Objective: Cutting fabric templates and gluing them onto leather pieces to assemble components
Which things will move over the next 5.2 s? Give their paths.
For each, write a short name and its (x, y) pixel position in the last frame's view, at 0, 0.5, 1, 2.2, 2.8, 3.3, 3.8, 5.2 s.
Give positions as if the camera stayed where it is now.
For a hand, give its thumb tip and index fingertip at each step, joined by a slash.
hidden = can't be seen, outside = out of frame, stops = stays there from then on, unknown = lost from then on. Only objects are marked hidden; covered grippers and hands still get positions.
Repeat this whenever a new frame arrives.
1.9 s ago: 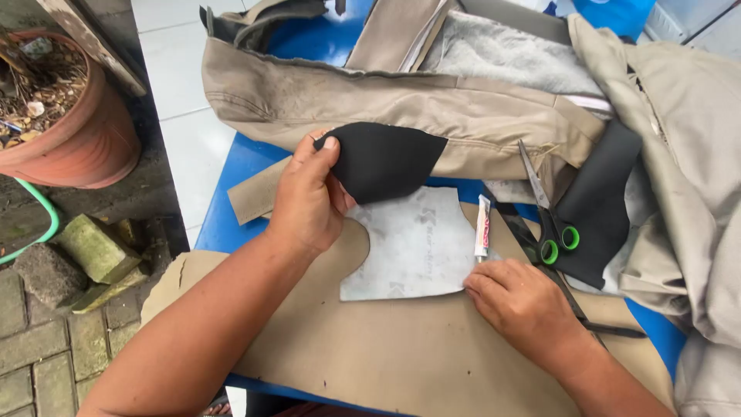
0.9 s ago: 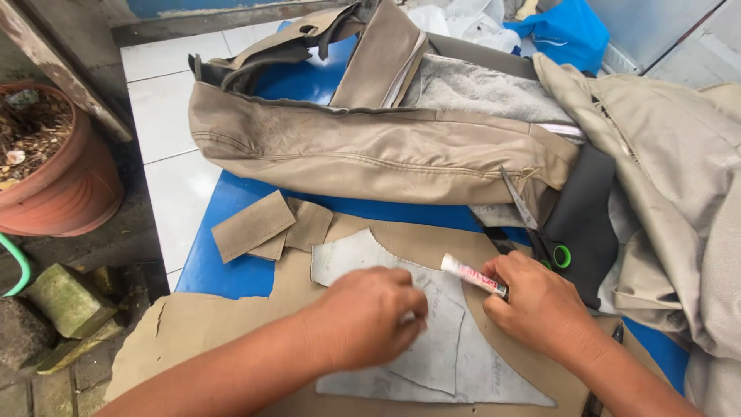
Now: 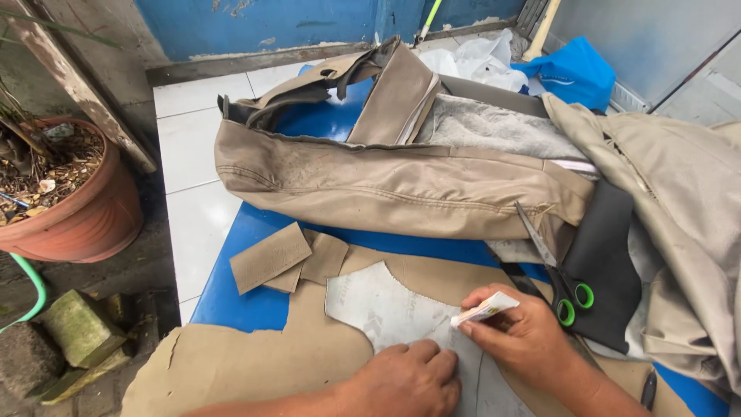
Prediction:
small leather template, black with grey backing: (434, 347) (434, 347) (445, 368) (331, 289) (305, 342) stops
large grey-backed leather piece: (438, 345) (438, 345) (438, 345) (438, 345) (498, 341) (434, 257) (410, 247) (408, 260)
glue tube: (486, 309) (472, 310) (488, 291) (480, 310) stops
black and green scissors: (552, 266) (552, 266) (552, 266) (519, 278) (507, 274) (576, 263) (562, 290) (460, 342)
left hand: (446, 383)/(441, 387) (449, 402)/(442, 391) (435, 369)/(447, 324) (399, 304)/(410, 273) (422, 309)/(406, 305) (384, 268)/(395, 253) (384, 265)/(387, 248) (438, 298)/(426, 288)
right hand: (462, 325)/(466, 311) (461, 324)/(459, 315) (481, 316)/(489, 273) (555, 304)/(551, 284) (553, 318)/(544, 290) (591, 283)/(603, 274) (598, 339)/(615, 310) outside/(465, 392)

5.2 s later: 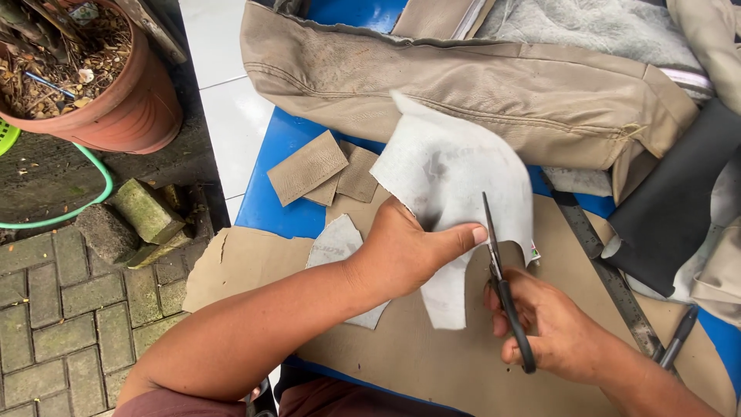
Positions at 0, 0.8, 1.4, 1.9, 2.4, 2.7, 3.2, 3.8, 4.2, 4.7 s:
large grey-backed leather piece: (461, 191) (466, 197) (470, 191) (464, 195) (471, 195) (468, 198) (474, 191) (463, 205) (458, 208) (467, 215)
left hand: (482, 228)/(469, 215) (482, 234)/(466, 235) (486, 234)/(481, 200) (476, 233)/(468, 226) (478, 238)/(474, 227) (482, 241)/(479, 225) (483, 234)/(479, 224) (464, 223)/(463, 219) (480, 226)/(475, 217) (485, 237)/(477, 230)
right hand: (501, 347)/(492, 312) (493, 337)/(500, 321) (507, 337)/(501, 318) (512, 344)/(492, 318) (511, 345)/(490, 317) (513, 344)/(495, 321) (509, 330)/(501, 311) (515, 327)/(495, 306) (511, 339)/(487, 307) (508, 341)/(500, 312)

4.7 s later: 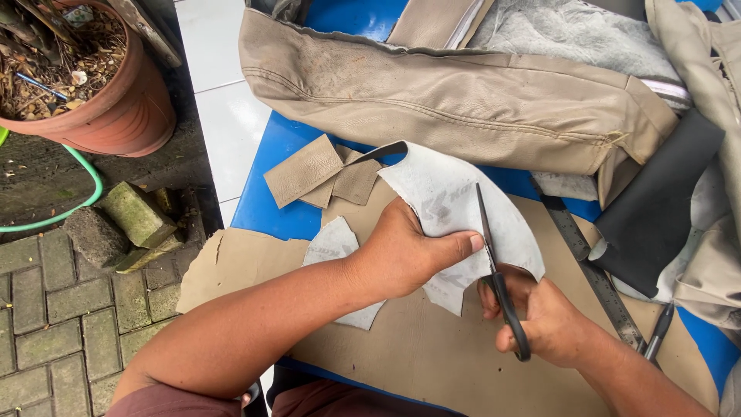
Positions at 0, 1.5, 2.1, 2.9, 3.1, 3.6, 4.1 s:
large grey-backed leather piece: (461, 214) (475, 209) (491, 205) (484, 188) (493, 194) (484, 204) (477, 204)
left hand: (478, 236)/(471, 229) (462, 222)/(449, 184) (469, 244)/(462, 210) (465, 246)/(460, 196) (471, 248)/(466, 201) (468, 237)/(450, 165) (456, 227)/(444, 178)
right hand: (499, 337)/(492, 311) (485, 330)/(493, 308) (502, 348)/(478, 283) (496, 350)/(498, 315) (507, 355)/(504, 319) (498, 333)/(502, 315) (512, 350)/(507, 328)

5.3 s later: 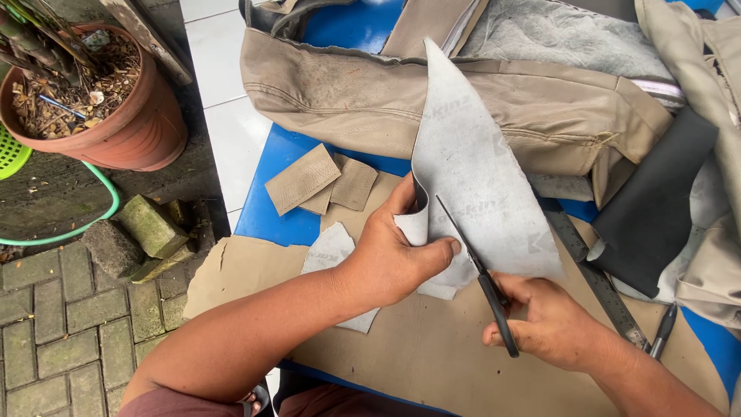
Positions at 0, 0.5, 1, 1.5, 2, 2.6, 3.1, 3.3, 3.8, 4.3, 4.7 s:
large grey-backed leather piece: (477, 191) (475, 197) (477, 218) (478, 209) (481, 207) (475, 203) (466, 226) (455, 227) (443, 221) (441, 243) (449, 241)
left hand: (452, 242)/(447, 193) (458, 237)/(431, 163) (460, 247)/(441, 172) (458, 245)/(446, 172) (464, 254)/(452, 174) (443, 235)/(451, 189) (451, 234)/(449, 237) (460, 265)/(457, 249) (455, 254)/(424, 254) (445, 255)/(421, 253) (449, 267)/(422, 262)
right hand: (483, 335)/(500, 319) (479, 324)/(495, 310) (494, 346)/(490, 322) (479, 334)/(495, 319) (477, 333)/(495, 324) (487, 327)/(498, 316) (499, 341)/(487, 312) (515, 355)/(474, 300) (503, 348)/(505, 311) (490, 342)/(505, 318) (488, 354)/(488, 310)

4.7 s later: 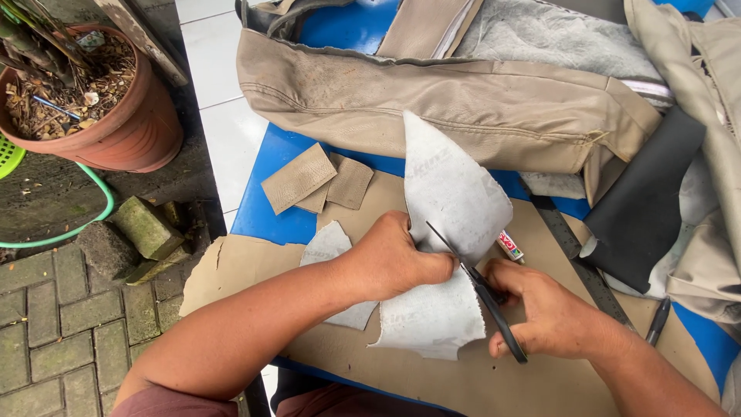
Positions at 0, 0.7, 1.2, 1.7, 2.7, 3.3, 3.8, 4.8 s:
large grey-backed leather piece: (446, 237) (451, 228) (434, 230) (440, 237) (428, 314) (456, 300) (389, 163) (416, 201)
black and green scissors: (468, 269) (480, 264) (483, 277) (475, 273) (472, 313) (487, 301) (582, 259) (480, 269)
left hand: (445, 263)/(420, 258) (448, 239)/(439, 244) (437, 241)/(432, 245) (449, 258)/(419, 257) (412, 231)/(448, 247) (429, 280)/(416, 282) (415, 186)/(412, 163) (448, 225)/(446, 203)
right hand: (485, 349)/(484, 306) (509, 332)/(483, 298) (533, 350)/(494, 327) (507, 346)/(511, 319) (521, 369)/(534, 321) (542, 336)/(549, 295) (575, 331)/(550, 281) (483, 337)/(489, 315)

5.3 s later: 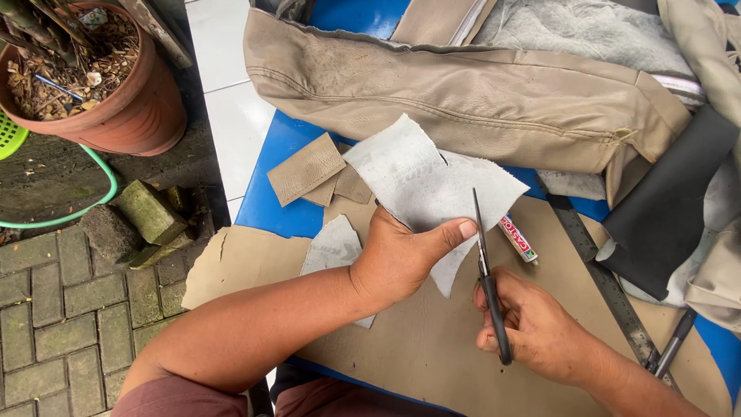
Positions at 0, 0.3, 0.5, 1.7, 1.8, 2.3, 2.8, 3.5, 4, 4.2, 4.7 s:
large grey-backed leather piece: (431, 195) (436, 195) (435, 199) (447, 208) (451, 207) (449, 208) (454, 210) (457, 212) (459, 204) (462, 209) (455, 205)
left hand: (472, 221)/(459, 198) (472, 221)/(463, 194) (478, 228)/(470, 213) (479, 238)/(469, 227) (470, 230)/(464, 217) (476, 232)/(459, 234) (477, 234)/(467, 230) (478, 239)/(470, 228) (470, 224)/(462, 216) (478, 227)/(470, 225) (468, 223)/(460, 223)
right hand: (478, 333)/(481, 313) (475, 329)/(483, 313) (480, 336)/(485, 316) (479, 329)/(490, 316) (477, 329)/(491, 316) (503, 345)/(483, 318) (503, 346)/(482, 319) (495, 338)/(485, 324) (524, 338)/(468, 291) (523, 342)/(470, 304) (486, 331)/(485, 323)

